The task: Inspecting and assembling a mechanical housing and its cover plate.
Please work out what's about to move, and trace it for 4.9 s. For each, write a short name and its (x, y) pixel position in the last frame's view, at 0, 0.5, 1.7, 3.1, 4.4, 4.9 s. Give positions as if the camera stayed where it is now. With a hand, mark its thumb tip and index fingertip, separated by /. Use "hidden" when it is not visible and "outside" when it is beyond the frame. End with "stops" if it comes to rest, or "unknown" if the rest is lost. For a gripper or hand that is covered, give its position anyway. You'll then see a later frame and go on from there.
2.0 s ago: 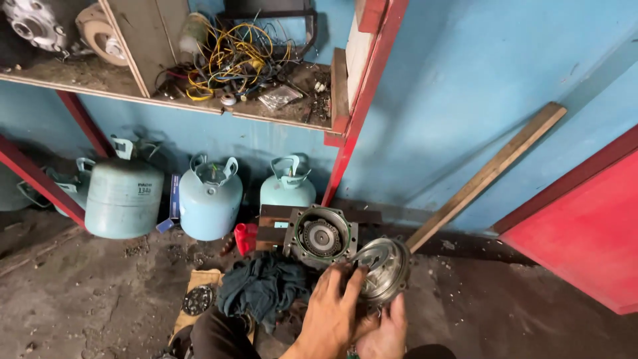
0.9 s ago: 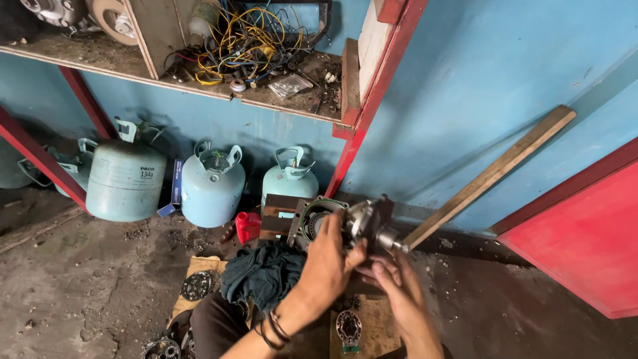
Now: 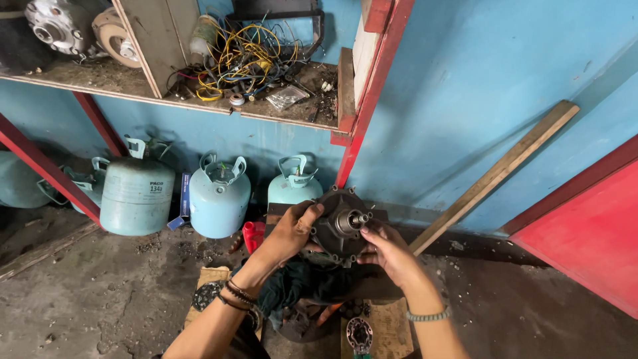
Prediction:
left hand: (324, 205)/(328, 210) (328, 191)/(329, 206) (326, 189)/(325, 208) (330, 197)/(324, 210) (328, 206)/(317, 210) (331, 205)/(320, 208)
right hand: (361, 233)/(360, 227) (362, 216)/(360, 218) (362, 216)/(367, 222) (362, 223)/(365, 227) (358, 226)/(358, 223) (340, 237)/(357, 223)

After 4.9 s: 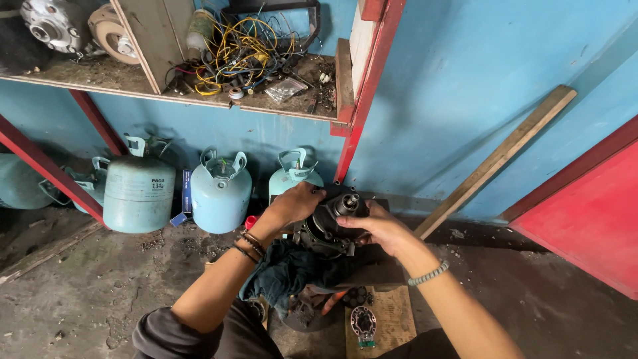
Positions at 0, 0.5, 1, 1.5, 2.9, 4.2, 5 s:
left hand: (327, 191)/(316, 195) (322, 190)/(312, 198) (330, 186)/(319, 199) (328, 189)/(314, 201) (320, 199)/(312, 198) (313, 207)/(306, 177) (304, 196)/(318, 191)
right hand: (336, 222)/(354, 209) (316, 226)/(335, 205) (324, 219)/(343, 206) (324, 220)/(349, 201) (321, 221)/(345, 204) (319, 226)/(329, 199) (318, 223)/(325, 191)

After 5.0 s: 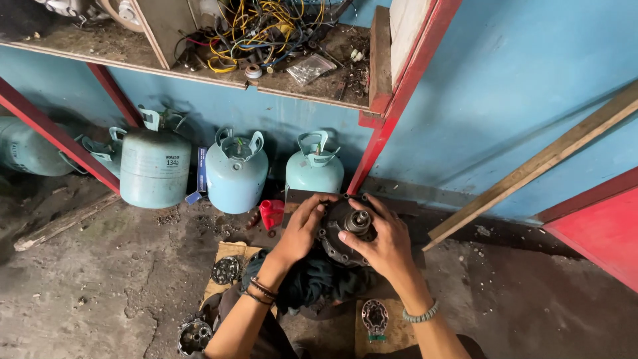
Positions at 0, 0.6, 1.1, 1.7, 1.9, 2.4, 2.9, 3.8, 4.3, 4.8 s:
left hand: (324, 205)/(340, 198) (329, 255)/(331, 203) (326, 236)/(329, 197) (324, 218)/(334, 192) (323, 217)/(335, 193) (340, 258)/(332, 194) (329, 243)/(329, 199) (325, 239)/(334, 195) stops
right hand: (338, 235)/(348, 199) (339, 240)/(344, 202) (337, 236)/(351, 199) (334, 229)/(358, 204) (333, 229)/(360, 207) (335, 237)/(364, 208) (340, 263)/(370, 214) (359, 272)/(372, 211) (370, 261)/(385, 212) (370, 258)/(384, 214)

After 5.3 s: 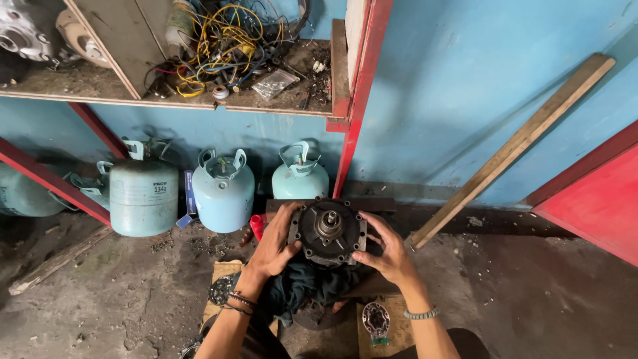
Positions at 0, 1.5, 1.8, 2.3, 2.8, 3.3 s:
left hand: (301, 245)/(305, 202) (308, 249)/(304, 202) (310, 246)/(306, 198) (303, 272)/(308, 275) (410, 303)/(433, 306) (415, 298)/(434, 306)
right hand: (349, 258)/(359, 214) (357, 251)/(361, 207) (365, 249)/(369, 204) (451, 250)/(443, 253) (429, 321)/(427, 294) (447, 321)/(457, 307)

